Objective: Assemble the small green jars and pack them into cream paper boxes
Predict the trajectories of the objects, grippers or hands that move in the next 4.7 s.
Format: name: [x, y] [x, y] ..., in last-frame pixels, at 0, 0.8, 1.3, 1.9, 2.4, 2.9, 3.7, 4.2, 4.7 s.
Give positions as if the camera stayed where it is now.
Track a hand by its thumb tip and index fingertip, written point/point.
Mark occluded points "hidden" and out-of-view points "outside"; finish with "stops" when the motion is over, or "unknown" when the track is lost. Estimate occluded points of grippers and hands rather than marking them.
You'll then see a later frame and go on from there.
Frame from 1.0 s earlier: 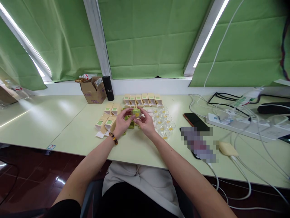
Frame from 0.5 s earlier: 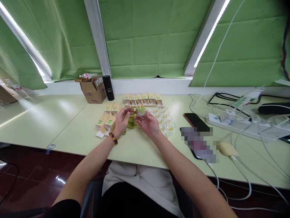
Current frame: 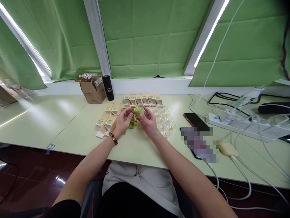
clear jar with green lid: [139, 113] [135, 115] [134, 115] [135, 135] stops
cream paper box: [126, 100] [126, 100] [126, 100] [126, 100] [126, 100] [126, 98] [146, 100] [140, 115] [138, 118]
left hand: [133, 113]/[133, 110] [137, 121]/[132, 111] [139, 119]/[132, 109] [122, 104]/[121, 100] [131, 100]/[129, 96] [129, 99]/[125, 100] [136, 113]/[136, 107] [133, 116]/[134, 110] [133, 120]/[133, 116]
right hand: [139, 114]/[141, 107] [138, 120]/[142, 107] [138, 121]/[135, 110] [137, 139]/[135, 132] [141, 131]/[140, 126] [144, 128]/[143, 124] [144, 103]/[147, 98] [142, 118]/[143, 110] [141, 124]/[143, 118]

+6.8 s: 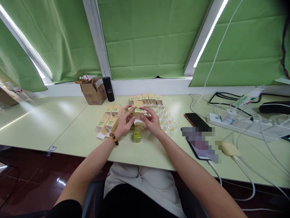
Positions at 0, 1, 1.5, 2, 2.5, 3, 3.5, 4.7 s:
clear jar with green lid: [137, 136] [137, 136] [137, 136] [137, 136] [137, 136] [137, 136] [137, 136] [149, 117]
cream paper box: [139, 113] [137, 111] [137, 111] [138, 110] [137, 109] [132, 105] [124, 105] [139, 132]
left hand: [136, 117]/[137, 108] [135, 114]/[134, 109] [134, 114]/[134, 109] [136, 116]/[134, 110] [135, 116]/[134, 109] [133, 113]/[130, 105] [128, 110]/[122, 105] [137, 140]/[135, 129]
right hand: [141, 115]/[140, 109] [139, 119]/[139, 110] [139, 119]/[138, 110] [139, 118]/[139, 110] [139, 117]/[138, 109] [141, 120]/[135, 112] [137, 126]/[137, 126] [148, 119]/[146, 113]

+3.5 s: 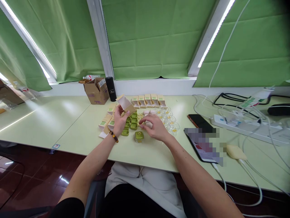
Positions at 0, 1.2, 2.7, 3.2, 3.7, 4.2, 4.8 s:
clear jar with green lid: [139, 136] [152, 118] [141, 125] [139, 129] stops
cream paper box: [126, 105] [141, 132] stops
left hand: [130, 110]/[125, 105] [139, 140]/[137, 130] [132, 128]/[140, 119] [133, 128]/[140, 117] [133, 128]/[140, 117] [135, 125]/[140, 118] [136, 127]/[134, 120]
right hand: [139, 126]/[139, 126] [151, 119]/[149, 114] [143, 128]/[141, 123] [142, 125]/[141, 127] [140, 127]/[140, 131] [148, 121]/[144, 119] [143, 126]/[143, 118]

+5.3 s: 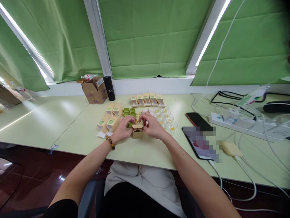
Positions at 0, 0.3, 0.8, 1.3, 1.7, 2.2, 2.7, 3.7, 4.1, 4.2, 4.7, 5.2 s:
cream paper box: [138, 131] [138, 132] [138, 132] [138, 132] [138, 132] [138, 131] [138, 131] [139, 130] [128, 97] [127, 95] [126, 98] [126, 98]
left hand: [133, 127]/[134, 125] [132, 127]/[134, 125] [134, 129]/[134, 129] [134, 130]/[134, 132] [133, 129]/[134, 131] [128, 124]/[131, 126] [128, 125]/[130, 127] [139, 135]/[144, 124] [128, 102]/[130, 93] [126, 99]/[128, 91] [124, 102]/[126, 96] [125, 106]/[125, 105]
right hand: [142, 127]/[140, 123] [141, 129]/[141, 127] [142, 130]/[142, 129] [143, 129]/[141, 132] [143, 131]/[142, 132] [148, 128]/[144, 122] [151, 127]/[145, 121] [150, 120]/[147, 115] [150, 118]/[147, 112] [149, 119]/[146, 113] [144, 122]/[142, 116] [142, 124]/[139, 118]

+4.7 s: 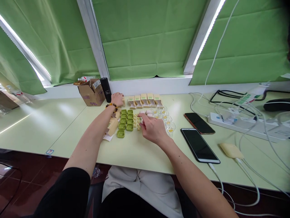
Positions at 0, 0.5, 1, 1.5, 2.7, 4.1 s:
green square jar lid: [121, 134] [121, 134] [121, 134] [121, 134] [137, 111] [128, 113]
left hand: [122, 103]/[123, 97] [122, 107]/[123, 107] [124, 106]/[125, 101] [119, 116]/[121, 114] [134, 114]/[134, 114] [128, 114]/[127, 107]
right hand: [142, 124]/[139, 118] [140, 126]/[136, 120] [138, 130]/[134, 126] [131, 141]/[132, 142] [139, 121]/[142, 111] [141, 128]/[139, 130]

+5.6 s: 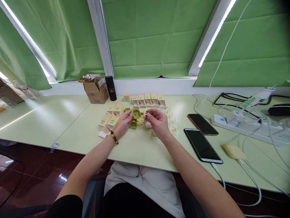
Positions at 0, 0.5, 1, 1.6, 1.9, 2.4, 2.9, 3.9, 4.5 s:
green square jar lid: [136, 114] [138, 116] [139, 119] [140, 120] [140, 120] [138, 115] [140, 116] stops
small yellow lid loop: [145, 114] [143, 117] hidden hidden hidden hidden hidden [135, 115] hidden
left hand: [135, 114]/[138, 110] [136, 115]/[140, 112] [138, 118]/[142, 114] [139, 119]/[143, 116] [139, 120]/[143, 117] [139, 117]/[137, 111] [138, 116]/[136, 116] [136, 115]/[134, 116] [140, 121]/[139, 112]
right hand: [147, 114]/[147, 113] [143, 117]/[145, 116] [143, 118]/[140, 119] [143, 118]/[141, 120] [142, 119]/[141, 122] [140, 121]/[140, 112] [141, 120]/[142, 113] [141, 119]/[142, 113] [143, 119]/[140, 111]

